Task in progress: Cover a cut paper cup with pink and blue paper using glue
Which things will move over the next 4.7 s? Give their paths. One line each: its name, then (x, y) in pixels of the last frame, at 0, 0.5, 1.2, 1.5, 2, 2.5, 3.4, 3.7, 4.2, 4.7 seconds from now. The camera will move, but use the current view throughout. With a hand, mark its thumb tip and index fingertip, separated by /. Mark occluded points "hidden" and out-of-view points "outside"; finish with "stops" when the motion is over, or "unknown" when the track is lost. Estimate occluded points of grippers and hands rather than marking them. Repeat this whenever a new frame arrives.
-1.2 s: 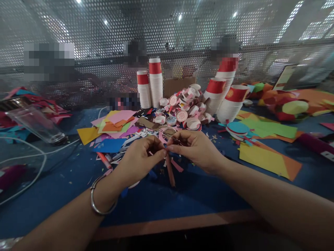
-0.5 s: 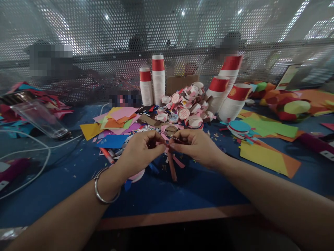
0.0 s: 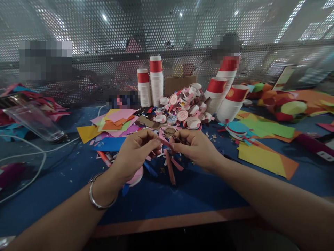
left hand: (162, 141)/(160, 145) (170, 141)/(164, 143) (170, 145)/(167, 146) (168, 144)/(166, 145) (166, 141)/(164, 145) (167, 139)/(162, 142) (157, 134)/(153, 136) stops
right hand: (168, 145)/(173, 147) (170, 145)/(176, 149) (169, 147)/(172, 148) (169, 143)/(172, 146) (167, 144)/(174, 149) (168, 144)/(175, 150) (168, 141)/(174, 155) stops

